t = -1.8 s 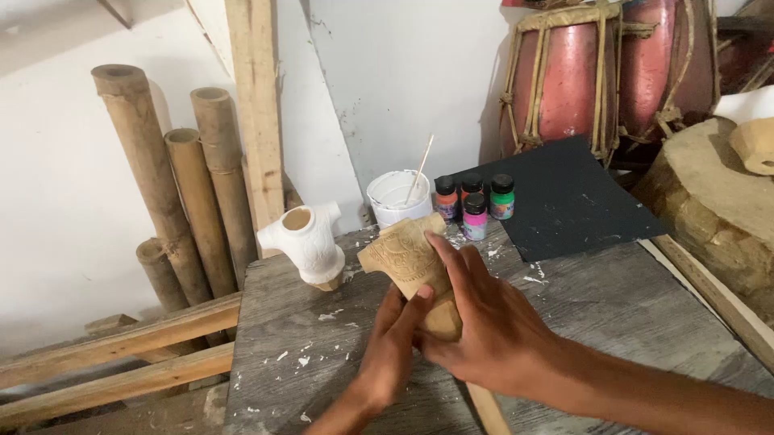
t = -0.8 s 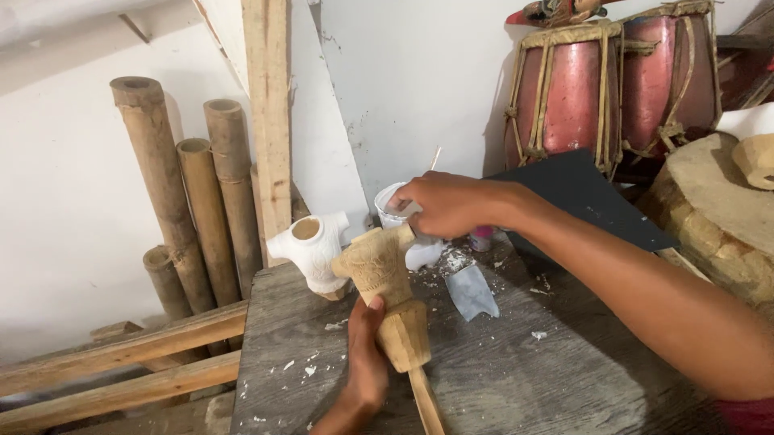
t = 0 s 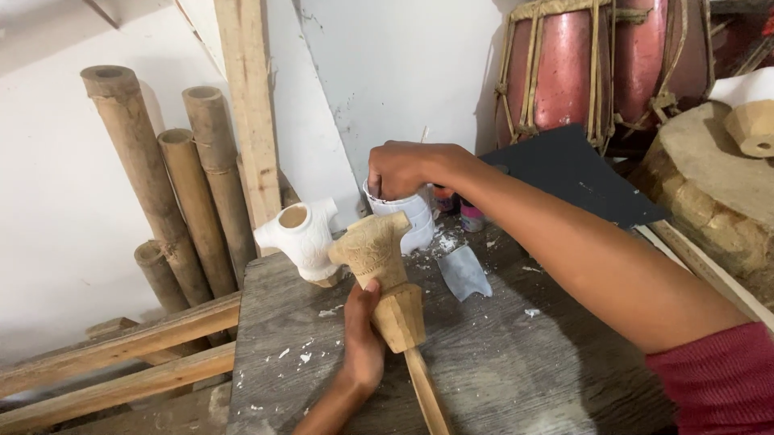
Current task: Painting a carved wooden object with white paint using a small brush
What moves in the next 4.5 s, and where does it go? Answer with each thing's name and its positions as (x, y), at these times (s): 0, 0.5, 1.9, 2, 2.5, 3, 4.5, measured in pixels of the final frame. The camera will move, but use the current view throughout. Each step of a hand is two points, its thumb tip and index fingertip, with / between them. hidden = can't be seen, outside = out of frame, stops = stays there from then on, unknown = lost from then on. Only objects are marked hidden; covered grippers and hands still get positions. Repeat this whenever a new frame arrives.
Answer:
carved wooden puppet torso on a stick: (383, 277) (400, 285) (414, 288) stops
small blue and white paintbrush: hidden hidden (435, 146) (438, 148) (443, 155) (445, 166) (458, 207)
left hand: (372, 283)/(393, 278) (395, 288)/(418, 281) (419, 294)/(424, 271) (420, 294)/(424, 271) (420, 294)/(424, 268) (420, 292)/(422, 269) (419, 287)/(425, 260)
right hand: (394, 189)/(380, 205) (402, 179)/(406, 196) (432, 143)/(449, 132) (440, 143)/(456, 133) (450, 145)/(461, 142) (452, 158)/(461, 155) (460, 201)/(464, 182)

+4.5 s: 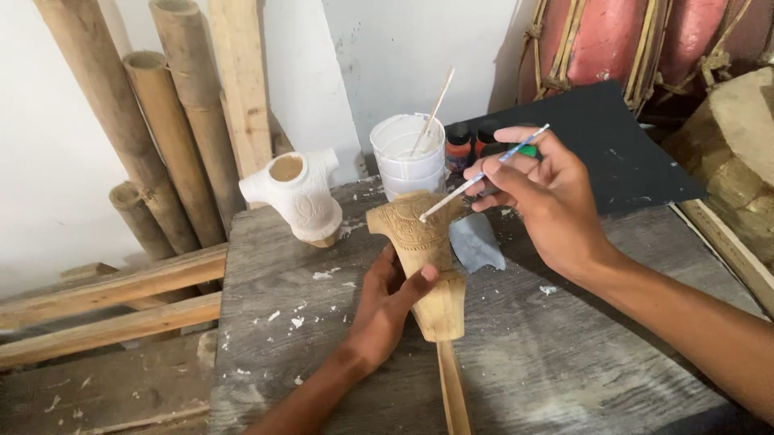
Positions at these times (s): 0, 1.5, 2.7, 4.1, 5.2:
small blue and white paintbrush: (484, 173) (505, 178) (506, 178) (490, 195) (486, 201)
right hand: (489, 166)/(494, 142) (499, 180)/(529, 167) (500, 183)/(528, 169) (483, 203)/(496, 190) (479, 207)/(488, 196)

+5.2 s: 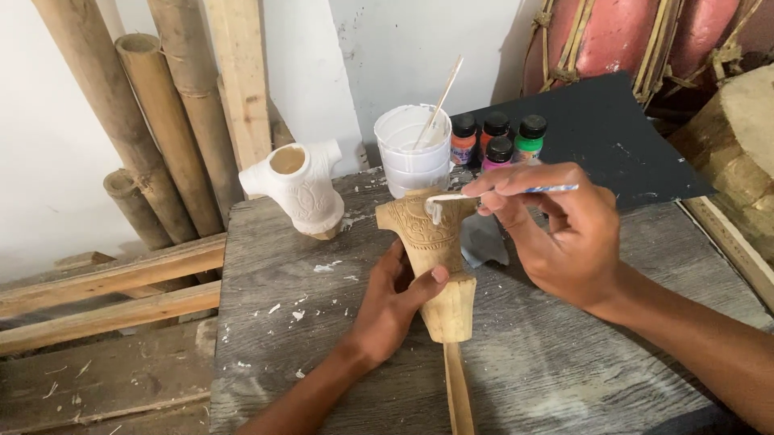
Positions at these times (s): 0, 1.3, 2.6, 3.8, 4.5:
small blue and white paintbrush: (502, 193) (495, 211) stops
right hand: (494, 200)/(504, 189) (492, 216)/(496, 210) (490, 208)/(494, 203) (485, 211)/(488, 205) (484, 213)/(494, 209)

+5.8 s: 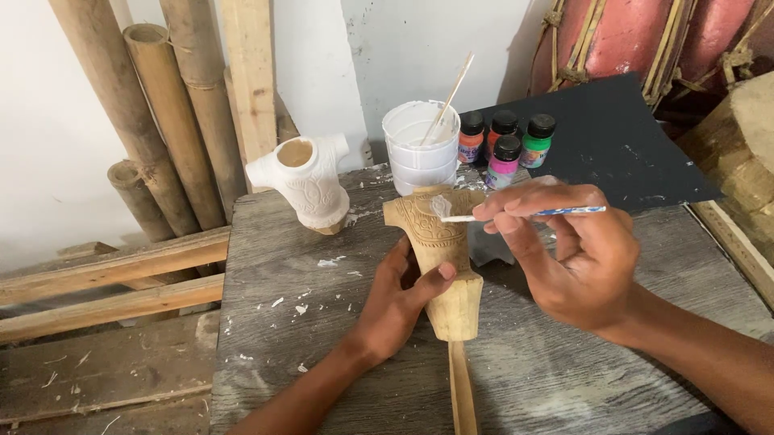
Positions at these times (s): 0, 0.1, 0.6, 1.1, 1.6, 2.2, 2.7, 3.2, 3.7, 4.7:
small blue and white paintbrush: (522, 214) (518, 218) (523, 216) (524, 220) (518, 223) (523, 210) (524, 214) (531, 204) (537, 193) (534, 201)
right hand: (507, 223)/(518, 210) (505, 225)/(512, 212) (510, 222)/(520, 210) (510, 229)/(518, 218) (508, 231)/(510, 215) (515, 220)/(516, 205) (523, 224)/(520, 207) (522, 213)/(526, 200) (525, 205)/(535, 189) (521, 213)/(526, 199)

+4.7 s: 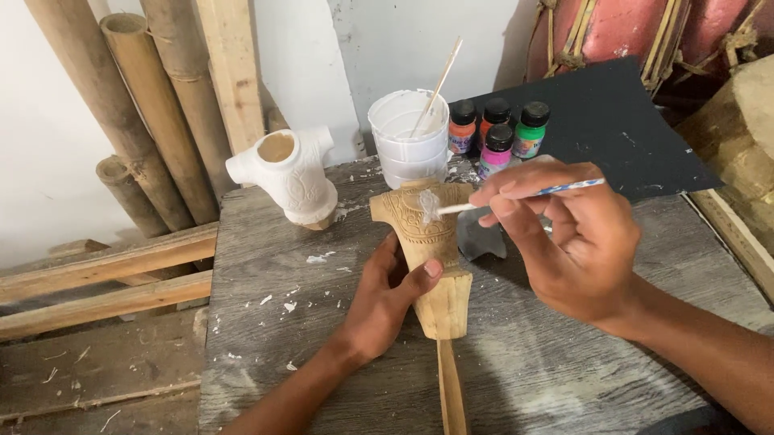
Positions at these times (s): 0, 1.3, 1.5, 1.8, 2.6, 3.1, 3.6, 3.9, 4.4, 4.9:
small blue and white paintbrush: (520, 196) (514, 183) (506, 218) (514, 188) (482, 85) (404, 104) (386, 113) (401, 89) (479, 69) (408, 105)
right hand: (507, 209)/(512, 194) (502, 189)/(503, 180) (498, 232)/(497, 214) (503, 197)/(503, 187) (473, 88)/(477, 78) (402, 113)/(402, 112) (411, 119)/(400, 134) (411, 91)/(408, 101) (479, 66)/(489, 56) (413, 124)/(409, 123)

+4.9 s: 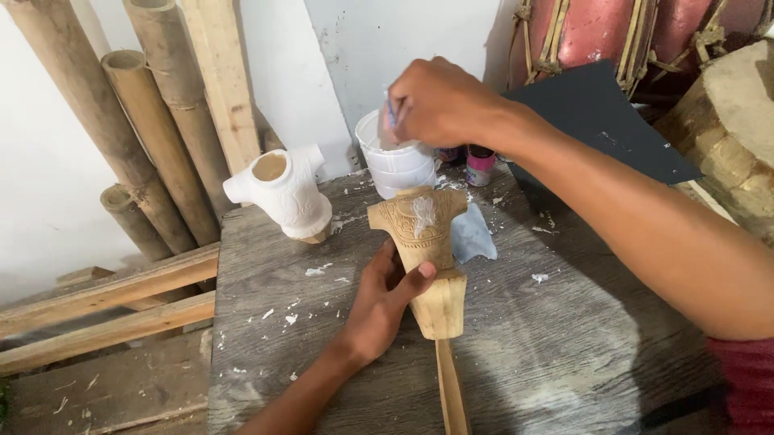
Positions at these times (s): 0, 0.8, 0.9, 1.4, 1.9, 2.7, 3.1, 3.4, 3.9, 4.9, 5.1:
small blue and white paintbrush: (392, 121) (391, 87) (407, 84) (444, 92) (460, 96) (474, 105) (477, 108) (470, 111) (487, 105) (502, 104) (509, 106)
right hand: (398, 138)/(395, 137) (402, 83)/(394, 80) (403, 80)/(416, 72) (445, 84)/(460, 73) (467, 87)/(483, 78) (479, 92)/(494, 93) (481, 95)/(494, 92) (478, 102)/(491, 93) (489, 105)/(504, 88) (503, 96)/(517, 95) (511, 101)/(530, 99)

